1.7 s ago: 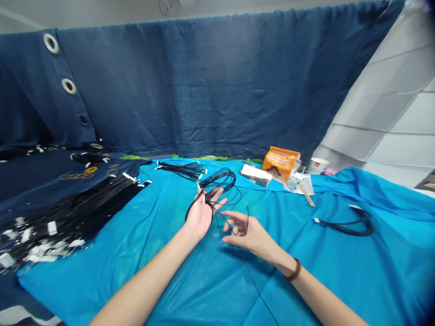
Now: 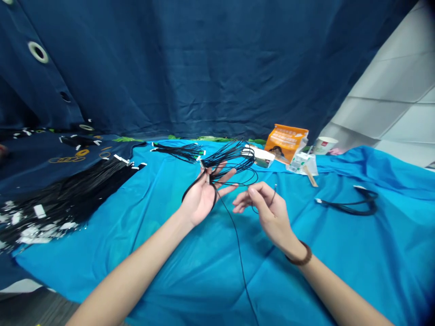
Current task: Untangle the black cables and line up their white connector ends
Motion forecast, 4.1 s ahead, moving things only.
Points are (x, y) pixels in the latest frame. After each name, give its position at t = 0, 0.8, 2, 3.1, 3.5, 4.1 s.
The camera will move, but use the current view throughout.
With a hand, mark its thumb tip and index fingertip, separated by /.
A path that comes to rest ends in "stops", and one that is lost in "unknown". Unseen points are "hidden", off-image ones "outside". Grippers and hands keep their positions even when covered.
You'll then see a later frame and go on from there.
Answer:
black cable bundle with white connectors: (221, 166) (221, 164) (209, 164) (240, 179) (244, 179) (245, 181)
left hand: (209, 169)/(213, 170) (208, 166)/(215, 168) (197, 164)/(202, 167) (223, 180)/(231, 176) (225, 182)/(233, 182) (225, 182)/(241, 176)
right hand: (251, 189)/(246, 197) (232, 214)/(222, 207) (292, 172)/(276, 170) (237, 200)/(235, 198) (238, 202)/(236, 201) (240, 202)/(238, 201)

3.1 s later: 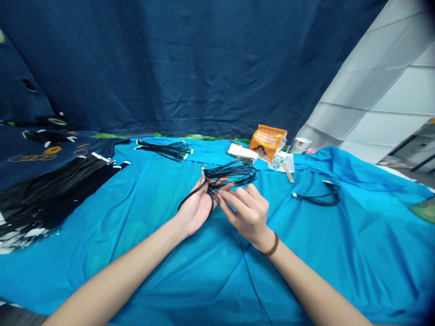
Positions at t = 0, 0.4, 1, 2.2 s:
black cable bundle with white connectors: (224, 178) (228, 178) (229, 180) (212, 172)
left hand: (208, 180)/(216, 175) (210, 181)/(217, 181) (210, 182)/(225, 175) (200, 178)/(201, 178)
right hand: (221, 198)/(219, 197) (222, 200)/(220, 200) (224, 200)/(221, 199) (248, 182)/(242, 190)

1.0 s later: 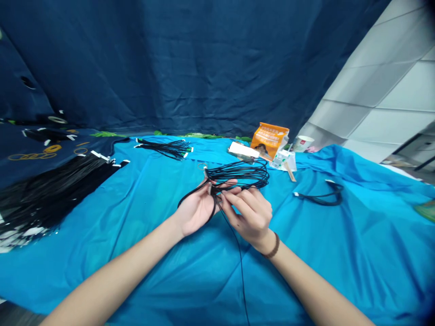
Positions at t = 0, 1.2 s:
black cable bundle with white connectors: (230, 177) (212, 170)
left hand: (211, 180)/(226, 173) (200, 175)/(201, 176)
right hand: (224, 198)/(222, 197) (250, 179)/(243, 188)

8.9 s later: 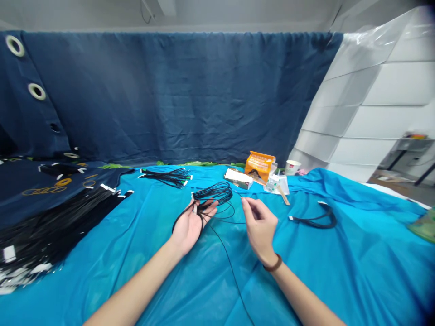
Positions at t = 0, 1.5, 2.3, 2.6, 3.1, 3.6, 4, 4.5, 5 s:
black cable bundle with white connectors: (209, 198) (222, 213) (215, 209) (218, 207) (213, 205) (213, 206) (215, 206) (222, 211) (219, 210)
left hand: (196, 199)/(201, 201) (210, 209)/(215, 208) (206, 208)/(207, 212) (206, 208)/(207, 211) (201, 208)/(205, 209) (204, 209)/(208, 208) (204, 208)/(207, 208) (210, 213)/(214, 214) (209, 206)/(215, 209)
right hand: (243, 203)/(241, 203) (222, 221)/(220, 223) (224, 219)/(221, 217) (224, 217)/(223, 219) (221, 221)/(218, 222) (222, 219)/(219, 219) (219, 225)/(216, 223) (219, 224)/(215, 221) (221, 223)/(220, 224)

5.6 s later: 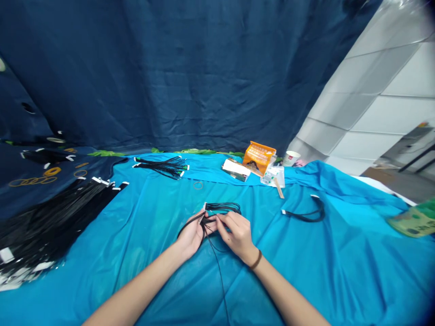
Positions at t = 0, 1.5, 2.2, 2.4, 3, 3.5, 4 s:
right hand: (218, 220)/(217, 220) (218, 219)/(216, 219) (218, 219)/(216, 221) (217, 221)/(215, 222) (216, 221)/(215, 222) (217, 221)/(214, 219) (214, 224)/(207, 216)

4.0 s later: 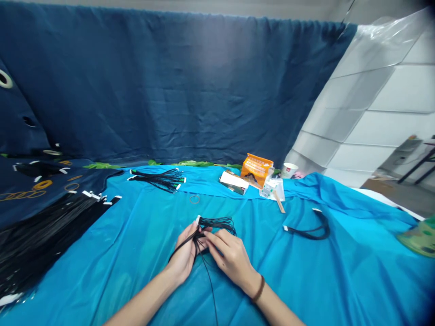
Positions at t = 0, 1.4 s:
right hand: (210, 244)/(203, 235) (224, 229)/(219, 224)

